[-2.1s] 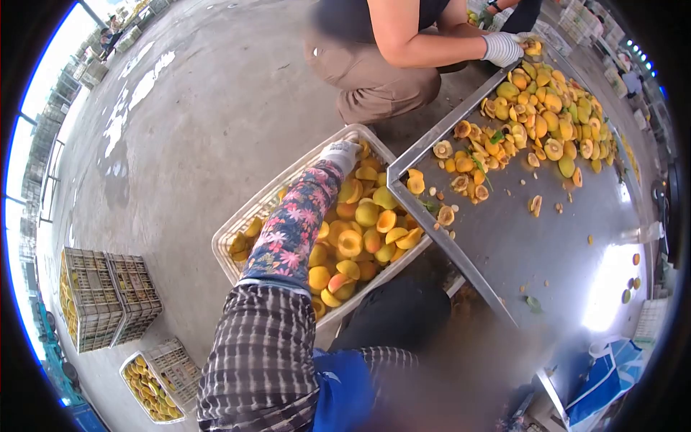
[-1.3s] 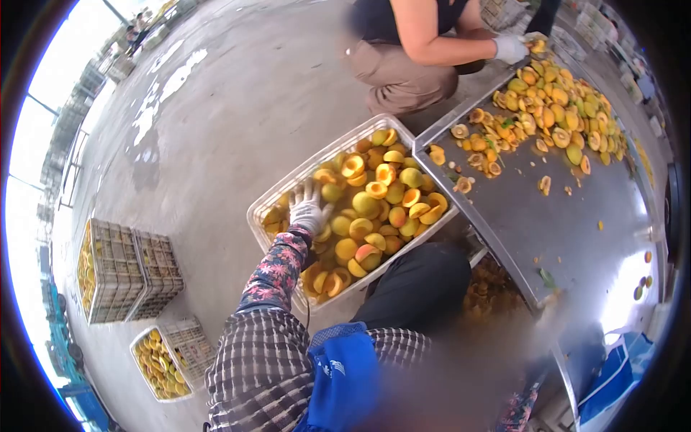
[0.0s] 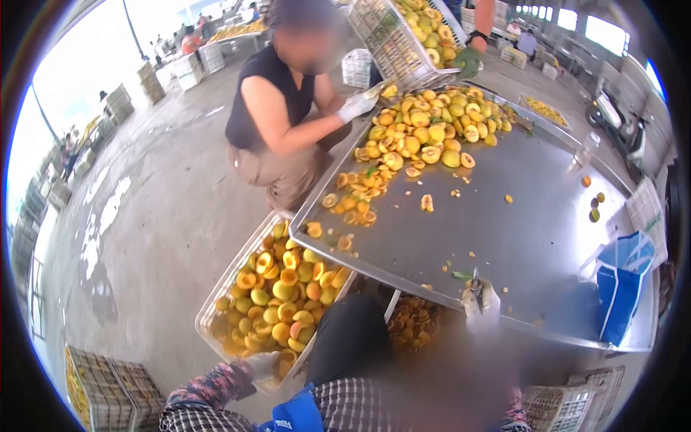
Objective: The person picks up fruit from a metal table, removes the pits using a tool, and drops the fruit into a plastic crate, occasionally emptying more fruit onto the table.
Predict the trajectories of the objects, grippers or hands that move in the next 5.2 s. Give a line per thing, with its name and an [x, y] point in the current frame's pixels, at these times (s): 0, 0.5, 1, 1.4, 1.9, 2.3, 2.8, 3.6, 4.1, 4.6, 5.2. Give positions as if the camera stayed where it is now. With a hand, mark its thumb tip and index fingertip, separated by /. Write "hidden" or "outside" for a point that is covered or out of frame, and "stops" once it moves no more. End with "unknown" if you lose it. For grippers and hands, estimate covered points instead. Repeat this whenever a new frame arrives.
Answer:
metal pitting tool: [474, 283] [475, 281] [471, 283] [472, 283] [474, 283] [476, 282] [476, 286] [495, 277] [524, 267] [586, 240] hidden
heap of peach pits and scraps: [354, 200] [354, 200] [354, 200] [353, 185] [355, 225] [351, 227] [361, 239] [366, 240] [328, 220] stops
left hand: [280, 374]/[283, 361] [322, 289]/[322, 279] [449, 209]/[448, 176] [411, 210]/[410, 185] [387, 171]/[390, 158] [362, 206]/[372, 199] [370, 243]/[375, 222] [373, 221]/[361, 189] [428, 227]/[426, 192] [406, 147]/[391, 131] [446, 116]/[431, 104]
right hand: [468, 291]/[470, 288] [467, 291]/[471, 288] [464, 297]/[469, 289] [470, 294]/[477, 285] [469, 294]/[476, 284] [471, 291]/[474, 288] [469, 294]/[473, 287] [489, 285]/[487, 288] [521, 272]/[515, 279] [582, 239]/[579, 239] [568, 191]/[562, 188]

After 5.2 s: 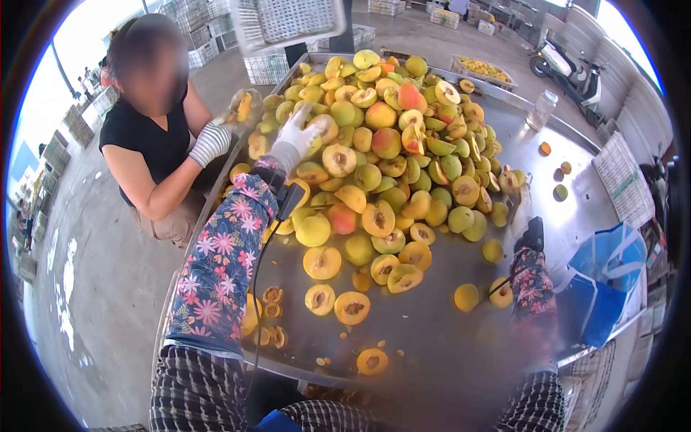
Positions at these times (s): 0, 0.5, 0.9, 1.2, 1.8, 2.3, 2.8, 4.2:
metal pitting tool: hidden hidden hidden hidden [539, 258] [417, 415] [350, 414] [356, 397]
pile of halved peaches: [383, 151] [376, 160] [365, 189] [375, 241] [364, 230] stops
yellow peach half: hidden hidden hidden hidden hidden [345, 323] [341, 403] hidden
left hand: [324, 122]/[306, 107] [340, 127]/[334, 93] [363, 140]/[354, 129] [381, 195]/[379, 177] [340, 306]/[342, 278] [360, 340]/[344, 306] [326, 400]/[351, 377] [248, 324]/[228, 293]
right hand: [524, 182]/[515, 176] [480, 151]/[472, 148] [463, 169]/[456, 163] [449, 205]/[442, 192] [521, 282]/[526, 258] [401, 431]/[399, 416] [329, 429]/[341, 404] [345, 412]/[351, 395]

